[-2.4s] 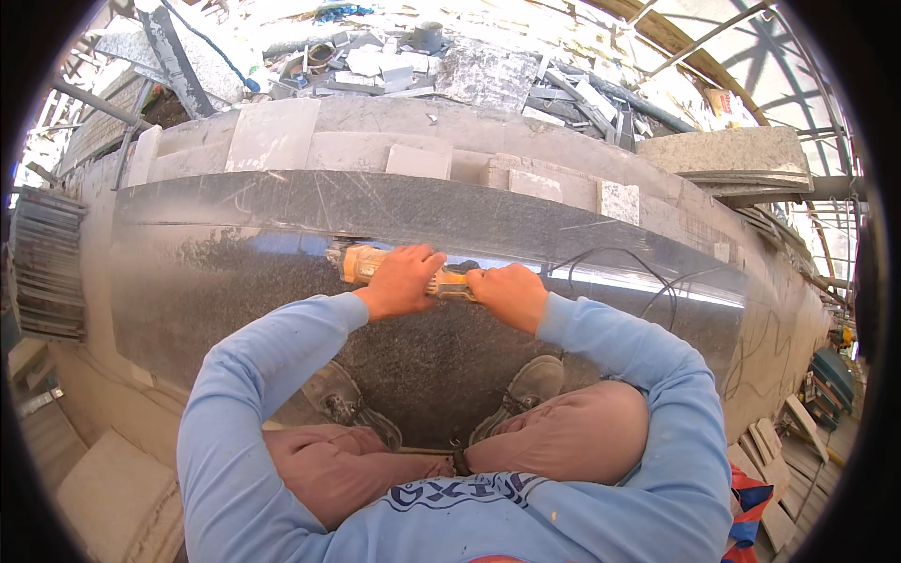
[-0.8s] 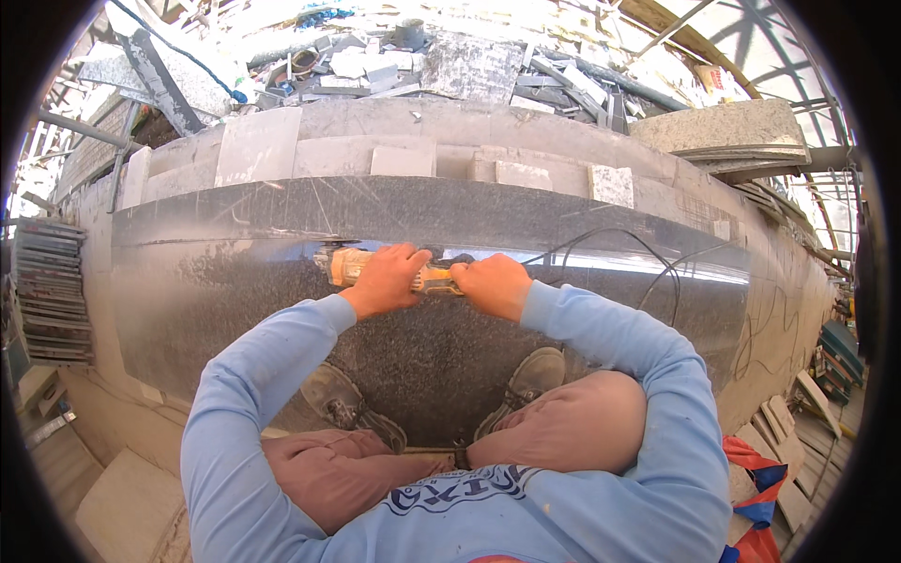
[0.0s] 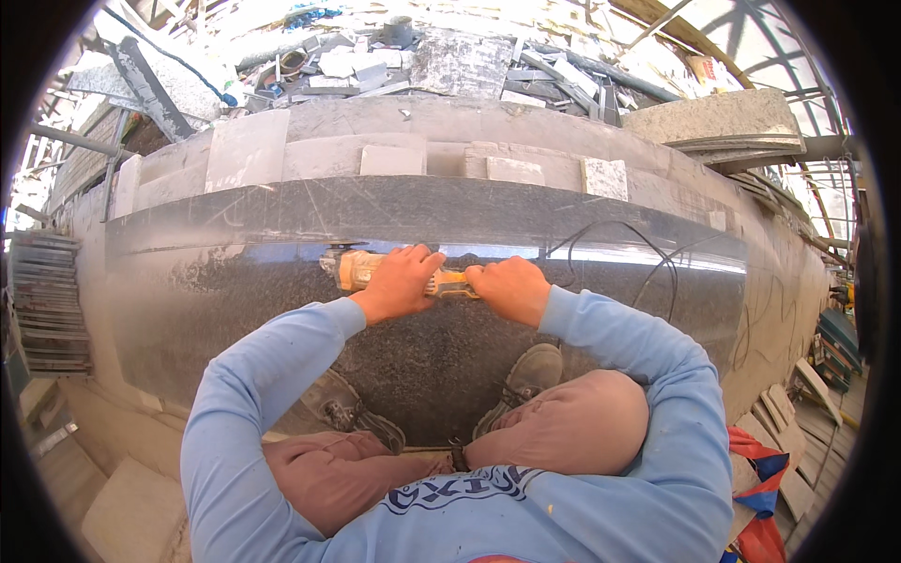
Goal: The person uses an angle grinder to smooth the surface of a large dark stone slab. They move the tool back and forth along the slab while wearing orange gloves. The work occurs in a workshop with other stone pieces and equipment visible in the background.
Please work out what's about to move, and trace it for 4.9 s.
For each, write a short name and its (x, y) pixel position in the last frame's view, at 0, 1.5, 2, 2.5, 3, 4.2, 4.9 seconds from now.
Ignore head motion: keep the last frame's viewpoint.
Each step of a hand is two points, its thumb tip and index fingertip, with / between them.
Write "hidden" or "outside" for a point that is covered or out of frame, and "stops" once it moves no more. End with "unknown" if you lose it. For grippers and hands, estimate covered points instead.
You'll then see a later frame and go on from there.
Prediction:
yellow corded angle grinder: (434, 283) (421, 280) (434, 279) (441, 282) (442, 281) (447, 282) (454, 280)
left hand: (429, 297)/(439, 259) (419, 295)/(428, 257) (429, 296)/(441, 258) (435, 298)/(446, 260) (434, 297)/(446, 259) (440, 298)/(453, 259) (448, 298)/(461, 260)
right hand: (484, 288)/(482, 279) (470, 284)/(468, 276) (481, 286)/(480, 279) (490, 289)/(488, 283) (489, 289)/(488, 279) (494, 290)/(493, 281) (504, 290)/(503, 282)

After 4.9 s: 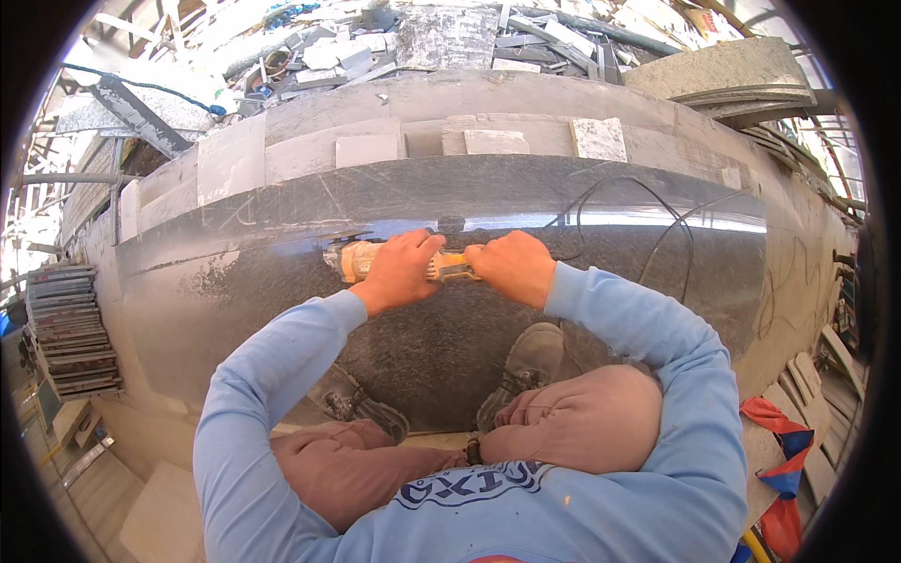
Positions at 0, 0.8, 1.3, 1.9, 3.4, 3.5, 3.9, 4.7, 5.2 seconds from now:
right hand: (487, 270)/(486, 262) (476, 269)/(476, 262) (487, 271)/(487, 264) (496, 270)/(496, 263) (482, 265)/(482, 259) (498, 269)/(497, 262) (476, 265)/(477, 260) (464, 261)/(465, 254) (468, 259)/(471, 251)

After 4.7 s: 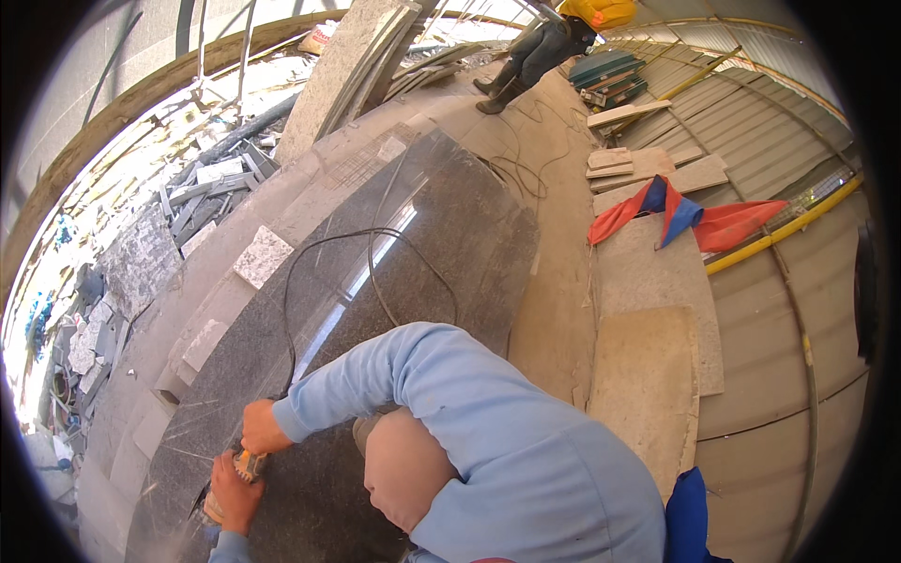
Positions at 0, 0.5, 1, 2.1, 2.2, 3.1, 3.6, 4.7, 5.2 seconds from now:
yellow corded angle grinder: (245, 466) (249, 462) (258, 460) (262, 452) (258, 460) (258, 450) (255, 447) stops
left hand: (257, 477)/(234, 454) (257, 474)/(236, 451) (273, 471)/(244, 443) (277, 463)/(249, 435) (273, 469)/(245, 442) (269, 467)/(244, 444) (265, 460)/(243, 438) stops
right hand: (269, 444)/(265, 439) (268, 440)/(265, 434) (279, 430)/(274, 426) (285, 422)/(281, 418) (281, 429)/(276, 425) (282, 429)/(275, 425) (286, 424)/(277, 420) (278, 426)/(273, 422) (275, 426)/(270, 423)

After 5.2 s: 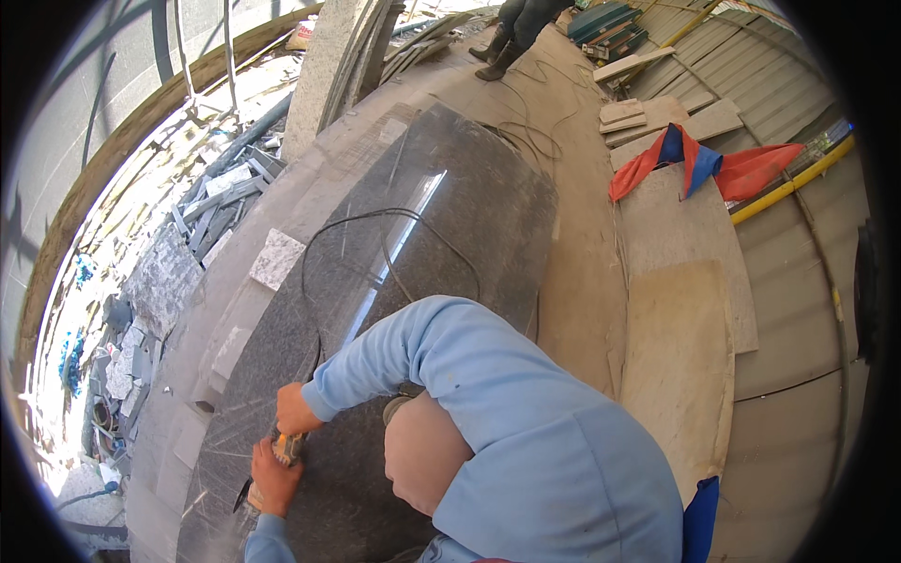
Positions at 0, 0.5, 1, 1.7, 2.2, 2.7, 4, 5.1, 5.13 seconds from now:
yellow corded angle grinder: (284, 449) (290, 448) (297, 445) (296, 448) (304, 437) (309, 421) (311, 420) (319, 415) (318, 416)
left hand: (296, 459)/(272, 438) (300, 458)/(277, 437) (311, 452)/(282, 429) (313, 456)/(285, 432) (319, 448)/(289, 422) (325, 434)/(295, 408) (325, 433)/(296, 407) (333, 430)/(303, 404) (332, 430)/(303, 403)
right hand: (307, 423)/(302, 421) (308, 423)/(304, 420) (315, 411)/(309, 409) (315, 415)/(310, 412) (322, 403)/(316, 401) (331, 386)/(323, 384) (331, 385)/(321, 385) (341, 381)/(333, 379) (339, 382)/(332, 379)

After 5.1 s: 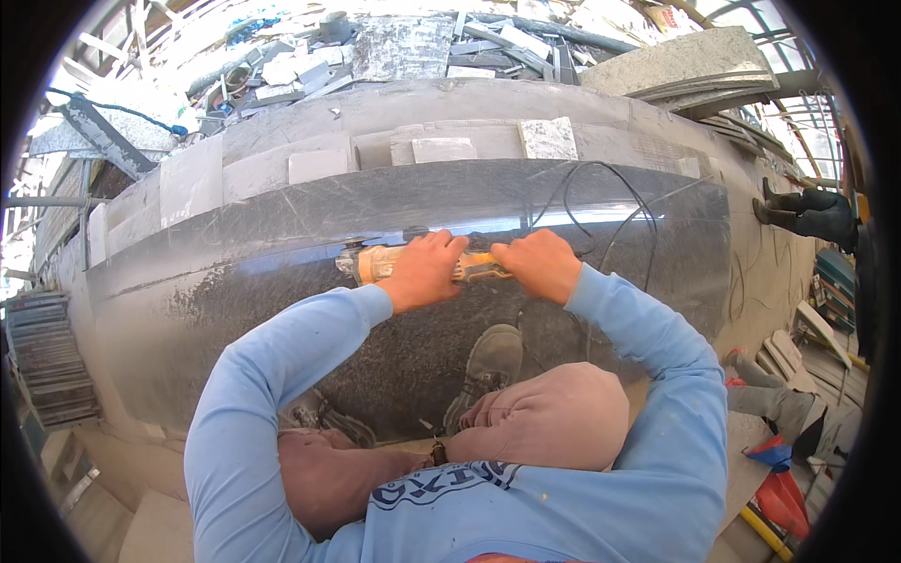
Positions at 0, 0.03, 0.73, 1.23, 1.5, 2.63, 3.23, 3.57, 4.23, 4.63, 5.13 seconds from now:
yellow corded angle grinder: (462, 266) (459, 266) (448, 256) (450, 255) (427, 253) (440, 259) (446, 258) (474, 260) (474, 262) (459, 260) (456, 257)
left hand: (452, 286)/(460, 244) (452, 286)/(460, 244) (437, 277)/(446, 235) (438, 272)/(448, 236) (418, 270)/(428, 236) (438, 279)/(446, 237) (442, 278)/(450, 238) (466, 279)/(475, 237) (466, 281)/(476, 239) (452, 277)/(461, 238) (451, 276)/(460, 236)
right hand: (512, 268)/(509, 259) (510, 266)/(507, 258) (494, 261)/(491, 251) (491, 262)/(489, 253) (468, 259)/(468, 252) (493, 259)/(488, 250) (499, 259)/(495, 250) (525, 261)/(524, 253) (523, 263)/(524, 256) (510, 260)/(508, 253) (509, 259)/(506, 251)

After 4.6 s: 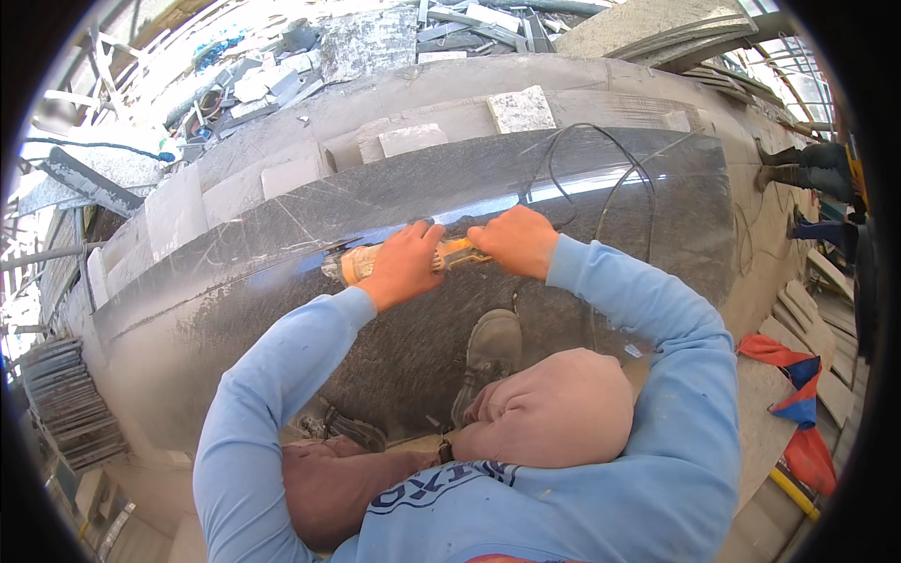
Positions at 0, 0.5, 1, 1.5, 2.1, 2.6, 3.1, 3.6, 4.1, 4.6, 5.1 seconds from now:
yellow corded angle grinder: (441, 256) (437, 254) (441, 252) (458, 251) (464, 251) (472, 249) (481, 250) (451, 251) (454, 249) (472, 249) (486, 248)
left hand: (437, 274)/(440, 233) (436, 274)/(439, 231) (438, 274)/(441, 231) (452, 271)/(456, 228) (457, 273)/(460, 229) (466, 269)/(470, 225) (475, 272)/(478, 227) (448, 269)/(452, 228) (452, 270)/(455, 227) (467, 267)/(471, 226) (480, 267)/(485, 223)
right hand: (493, 249)/(490, 241) (492, 248)/(488, 240) (493, 246)/(489, 238) (510, 243)/(504, 235) (513, 244)/(509, 236) (522, 240)/(519, 233) (534, 242)/(529, 236) (502, 242)/(500, 236) (505, 241)/(502, 234) (521, 240)/(517, 233) (537, 239)/(534, 232)

